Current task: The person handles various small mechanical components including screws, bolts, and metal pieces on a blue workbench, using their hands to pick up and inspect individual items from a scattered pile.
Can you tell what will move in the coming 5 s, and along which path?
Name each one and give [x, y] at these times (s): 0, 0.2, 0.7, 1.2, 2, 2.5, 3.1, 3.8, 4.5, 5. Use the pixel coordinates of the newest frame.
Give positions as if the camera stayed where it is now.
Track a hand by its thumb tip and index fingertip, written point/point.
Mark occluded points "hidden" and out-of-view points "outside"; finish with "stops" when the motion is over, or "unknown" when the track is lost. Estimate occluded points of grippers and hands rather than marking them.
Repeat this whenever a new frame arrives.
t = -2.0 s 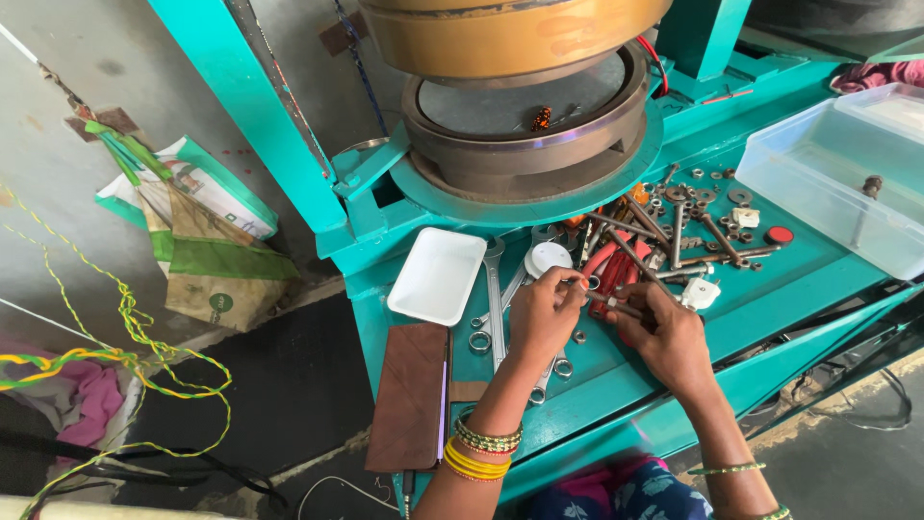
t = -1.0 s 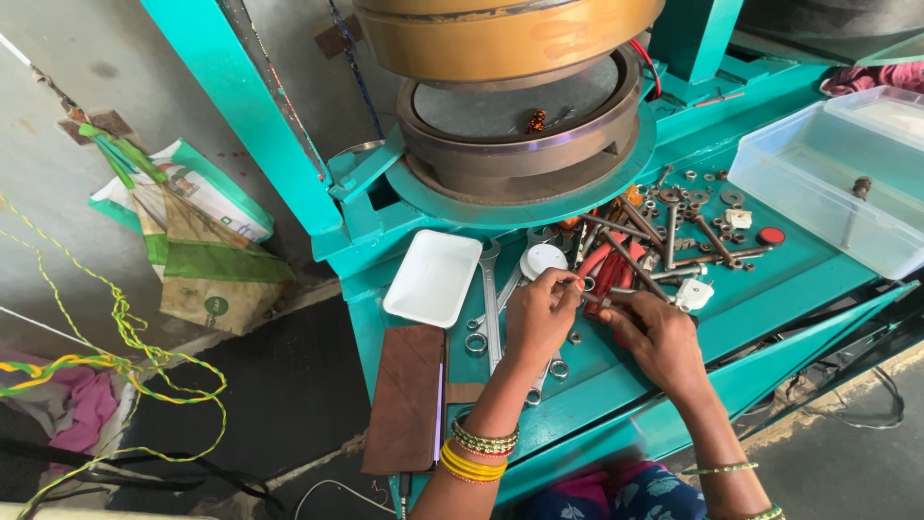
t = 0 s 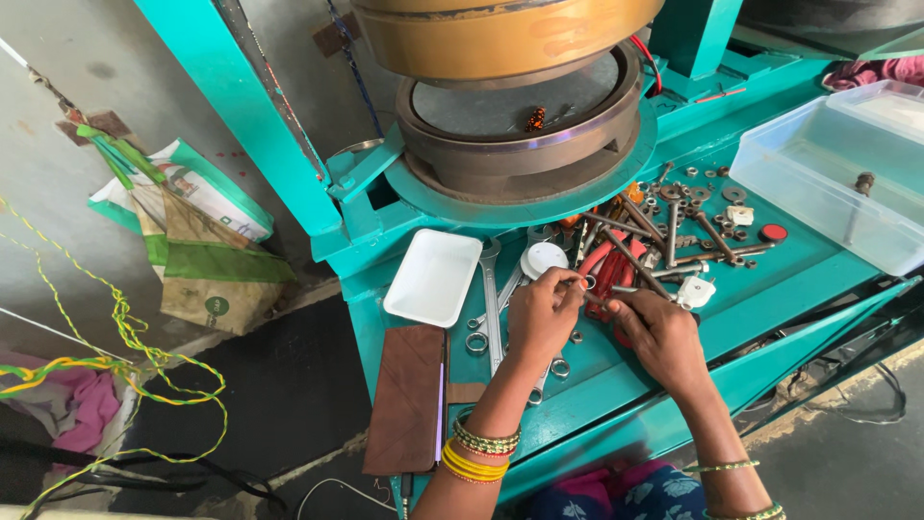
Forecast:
right hand: [612, 306]/[617, 296] [611, 305]/[615, 298] [607, 316]/[619, 295] [601, 325]/[626, 290] [599, 319]/[616, 295] [595, 328]/[614, 292] [607, 320]/[621, 299] [626, 312]/[612, 290] [592, 333]/[595, 293] [591, 328]/[609, 288]

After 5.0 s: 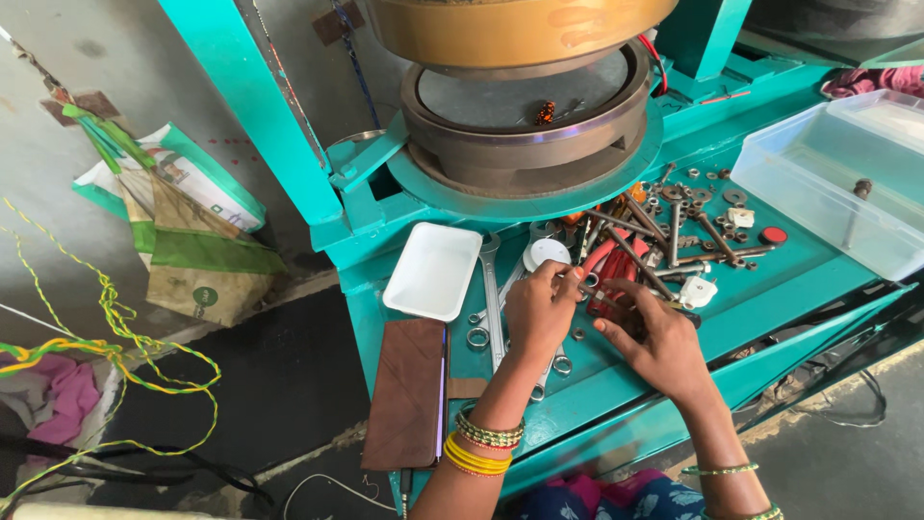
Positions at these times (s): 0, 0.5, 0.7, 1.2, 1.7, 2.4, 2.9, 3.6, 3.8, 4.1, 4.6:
left hand: [580, 270]/[574, 275] [579, 269]/[573, 272] [580, 271]/[576, 274] [579, 269]/[574, 274] [582, 272]/[579, 276] [581, 269]/[578, 273] [588, 272]/[582, 277] [581, 269]/[580, 270] [586, 271]/[581, 275] [592, 274]/[586, 279] [599, 276]/[590, 282]

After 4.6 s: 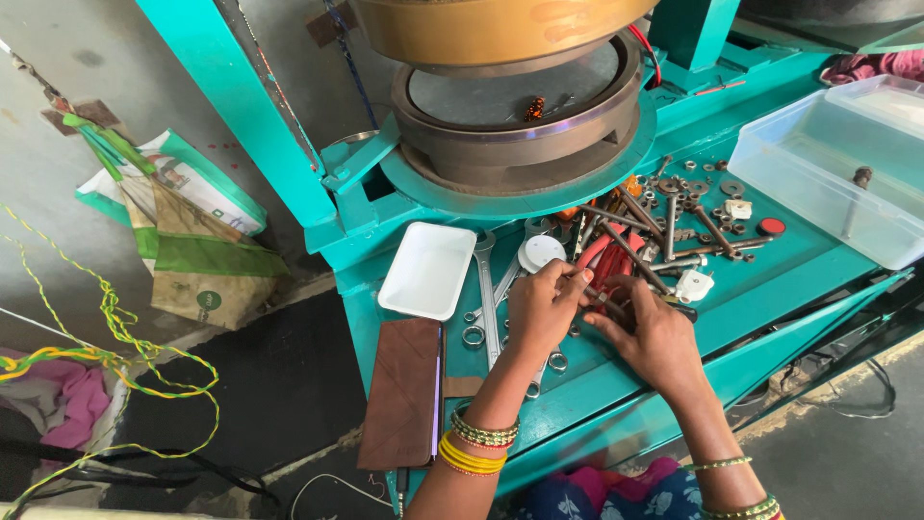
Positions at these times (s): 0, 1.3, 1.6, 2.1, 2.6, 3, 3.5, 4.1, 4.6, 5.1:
long dark threaded bolt: [599, 298] [599, 299] [599, 301] [579, 320] [578, 302] [581, 304] [601, 330] [584, 303] [581, 310] [578, 312]
small steel hex nut: [602, 299] hidden hidden hidden hidden hidden [588, 309] [584, 305] hidden hidden
left hand: [589, 272]/[581, 279] [592, 278]/[587, 282] [596, 282]/[589, 283] [584, 272]/[581, 261] [595, 284]/[592, 263] [582, 279]/[580, 262] [578, 293]/[583, 270] [582, 316]/[603, 291] [588, 323]/[590, 308] [585, 317]/[587, 304]
right hand: [595, 317]/[617, 285] [602, 313]/[616, 292] [600, 319]/[618, 292] [627, 295]/[636, 286] [627, 301]/[634, 293] [623, 304]/[630, 300] [591, 333]/[602, 332] [566, 339]/[579, 344] [550, 350]/[582, 359] [559, 349]/[583, 341]

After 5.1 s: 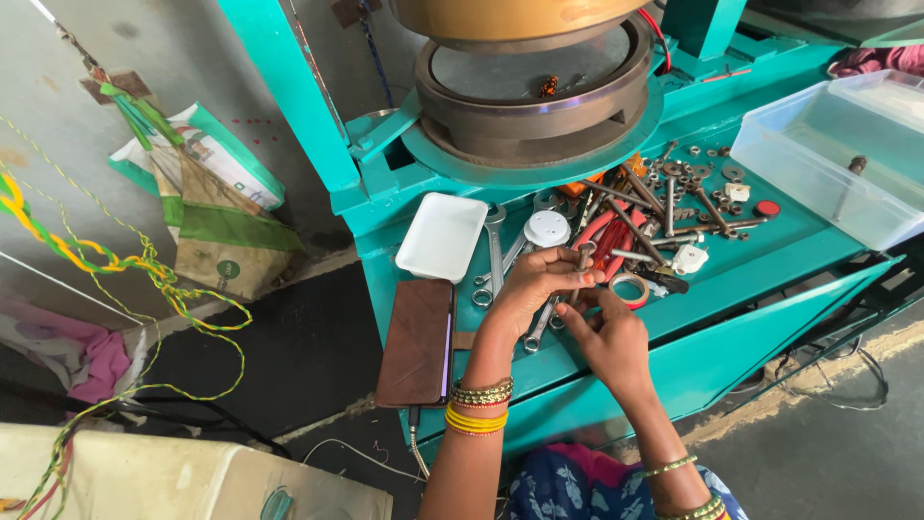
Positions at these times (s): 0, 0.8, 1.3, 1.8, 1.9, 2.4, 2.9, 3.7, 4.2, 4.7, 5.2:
right hand: [561, 310]/[584, 304] [565, 312]/[586, 300] [572, 312]/[579, 302] [574, 310]/[579, 300] [565, 315]/[586, 311] [563, 318]/[592, 301] [575, 313]/[583, 300] [572, 311]/[583, 300] [585, 307]/[589, 299] [571, 314]/[590, 296] [567, 313]/[592, 294]

